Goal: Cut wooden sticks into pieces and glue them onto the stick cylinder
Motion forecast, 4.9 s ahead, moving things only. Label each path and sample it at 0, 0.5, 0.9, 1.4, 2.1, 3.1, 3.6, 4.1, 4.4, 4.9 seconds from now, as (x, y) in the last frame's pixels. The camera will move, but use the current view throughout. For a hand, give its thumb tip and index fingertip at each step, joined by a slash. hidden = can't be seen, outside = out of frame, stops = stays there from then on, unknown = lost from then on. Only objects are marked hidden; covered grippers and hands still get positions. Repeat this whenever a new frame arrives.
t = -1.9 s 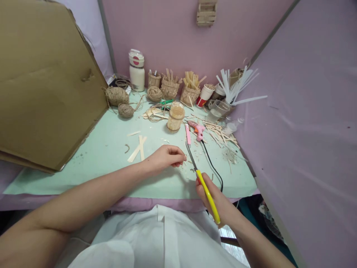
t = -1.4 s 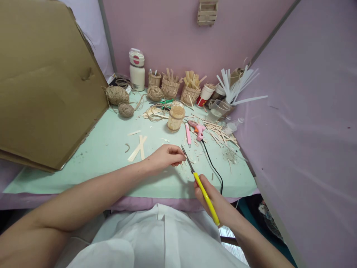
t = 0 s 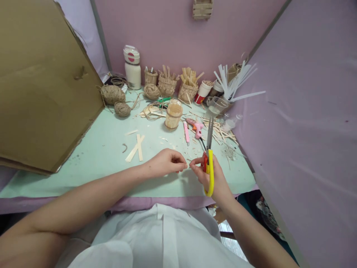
scissors with yellow and red handles: (209, 158) (210, 155) (201, 165) (199, 178) (198, 179) (202, 178) (210, 156) (210, 153) (208, 154) (193, 169)
small wooden stick piece: (188, 165) (188, 160) (187, 158) (185, 156) (184, 156) (183, 157) (185, 155) (186, 156) (185, 156) (179, 145)
left hand: (187, 166)/(186, 169) (188, 161)/(188, 164) (188, 157)/(184, 160) (184, 157)/(183, 158) (184, 157)/(183, 159) (187, 158)/(184, 160) (187, 156)/(184, 159) (188, 155)/(187, 162) (187, 156)/(185, 159) (181, 145)/(179, 148)
right hand: (192, 165)/(199, 160) (190, 159)/(195, 161) (190, 171)/(197, 174) (191, 183)/(198, 187) (190, 184)/(197, 188) (195, 180)/(198, 186) (192, 162)/(201, 158) (189, 156)/(198, 154) (189, 158)/(198, 154) (184, 174)/(192, 175)

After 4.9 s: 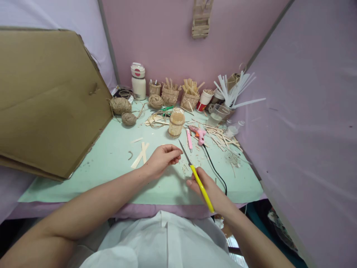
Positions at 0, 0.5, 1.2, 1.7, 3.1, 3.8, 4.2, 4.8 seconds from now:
right hand: (187, 181)/(196, 181) (185, 179)/(191, 181) (184, 180)/(189, 182) (184, 180)/(189, 182) (187, 181)/(195, 186) (186, 179)/(189, 183) (185, 178)/(189, 182) (187, 179)/(191, 187)

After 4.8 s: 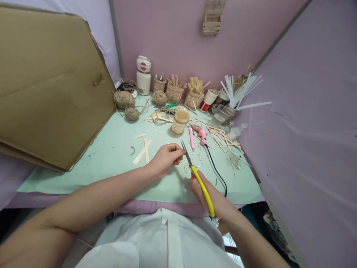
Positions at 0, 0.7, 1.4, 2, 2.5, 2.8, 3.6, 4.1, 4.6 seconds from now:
scissors with yellow and red handles: (197, 176) (196, 176) (209, 147) (207, 147) (200, 145) (200, 144) (199, 146) (198, 151) (193, 163)
small wooden stick piece: (185, 152) (185, 153) (184, 151) (186, 151) (184, 150) (184, 148) (183, 150) (181, 146) (180, 144)
left hand: (186, 153)/(182, 155) (185, 154)/(181, 156) (187, 150)/(185, 153) (187, 150)/(184, 155) (184, 152)/(182, 153) (185, 148)/(182, 150) (185, 149)/(181, 153) (183, 143)/(180, 146) (180, 147)/(181, 144)
right hand: (191, 178)/(194, 186) (190, 178)/(195, 186) (191, 153)/(201, 148) (187, 150)/(198, 147) (185, 151)/(194, 147) (185, 147)/(193, 144) (185, 151)/(193, 148) (188, 158)/(196, 155) (188, 171)/(197, 162)

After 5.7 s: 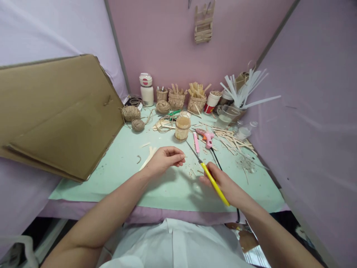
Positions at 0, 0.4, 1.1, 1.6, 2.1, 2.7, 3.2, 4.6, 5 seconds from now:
scissors with yellow and red handles: (206, 170) (204, 171) (200, 169) (195, 170) (195, 169) (196, 169) (197, 171) (204, 175) (206, 157)
small wooden stick piece: (185, 157) (182, 155) (180, 153) (181, 155) (181, 156) (183, 155) (184, 155) (187, 160) (187, 164)
left hand: (185, 156)/(184, 157) (184, 153)/(183, 156) (182, 153)/(180, 153) (182, 154)/(183, 152) (183, 154)/(183, 153) (183, 155)/(182, 155) (185, 155)/(184, 155) (189, 161)/(188, 161) (190, 163)/(187, 167)
right hand: (198, 177)/(208, 178) (197, 176)/(206, 178) (196, 176)/(204, 174) (193, 176)/(200, 171) (192, 176)/(200, 171) (190, 176)/(201, 172) (193, 176)/(202, 176) (201, 181)/(211, 180) (193, 165)/(200, 160)

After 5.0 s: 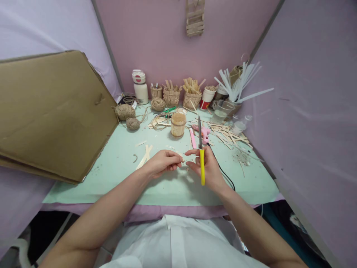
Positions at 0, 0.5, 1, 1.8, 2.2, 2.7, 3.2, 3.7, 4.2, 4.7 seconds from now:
scissors with yellow and red handles: (202, 153) (202, 154) (204, 153) (242, 169) (239, 168) (239, 168) (241, 169) stops
small wooden stick piece: (183, 160) (184, 159) (171, 149) (171, 154) (171, 151) (164, 132) (165, 132) (169, 141) (164, 136) (164, 137)
small wooden stick piece: hidden hidden hidden hidden hidden hidden hidden (172, 147) (171, 147) (172, 139)
left hand: (186, 159)/(183, 163) (184, 156)/(184, 163) (171, 151)/(170, 152) (171, 159)/(170, 161) (170, 152)/(170, 154) (164, 132)/(165, 136) (165, 133)/(165, 136) (166, 145)/(169, 146) (162, 137)/(165, 137) (166, 138)/(164, 136)
right hand: (189, 160)/(196, 155) (185, 160)/(197, 158) (199, 163)/(204, 159) (246, 175)/(249, 175) (242, 173)/(246, 174) (234, 157)/(236, 150) (173, 142)/(169, 142) (176, 142)/(175, 142) (171, 146)/(170, 148) (172, 139)/(170, 140)

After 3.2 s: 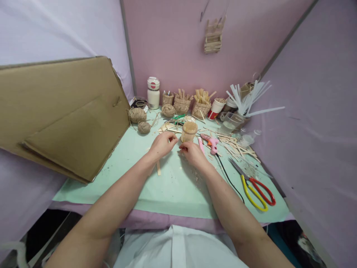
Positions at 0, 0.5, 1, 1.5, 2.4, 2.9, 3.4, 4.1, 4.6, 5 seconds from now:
small wooden stick piece: (177, 138) (179, 147) (175, 142) (175, 143) (181, 147) (182, 143) stops
small wooden stick piece: hidden (181, 154) (180, 154) (182, 146) (183, 147) (184, 144) (184, 144) (186, 144) (185, 144) (184, 146)
left hand: (177, 139)/(177, 142) (176, 152)/(178, 153) (173, 143)/(175, 143) (177, 144)/(176, 142) (183, 149)/(181, 144) (185, 144)/(181, 142) (186, 144)/(181, 143) (185, 146)/(183, 143) (185, 148)/(183, 142) (185, 147)/(183, 146)
right hand: (183, 150)/(179, 149) (186, 150)/(185, 149) (181, 153)/(179, 155) (183, 146)/(181, 147) (182, 147)/(184, 143) (184, 144)/(184, 146) (185, 144)/(184, 146) (186, 142)/(186, 145) (186, 144)/(185, 146) (185, 146)/(183, 146)

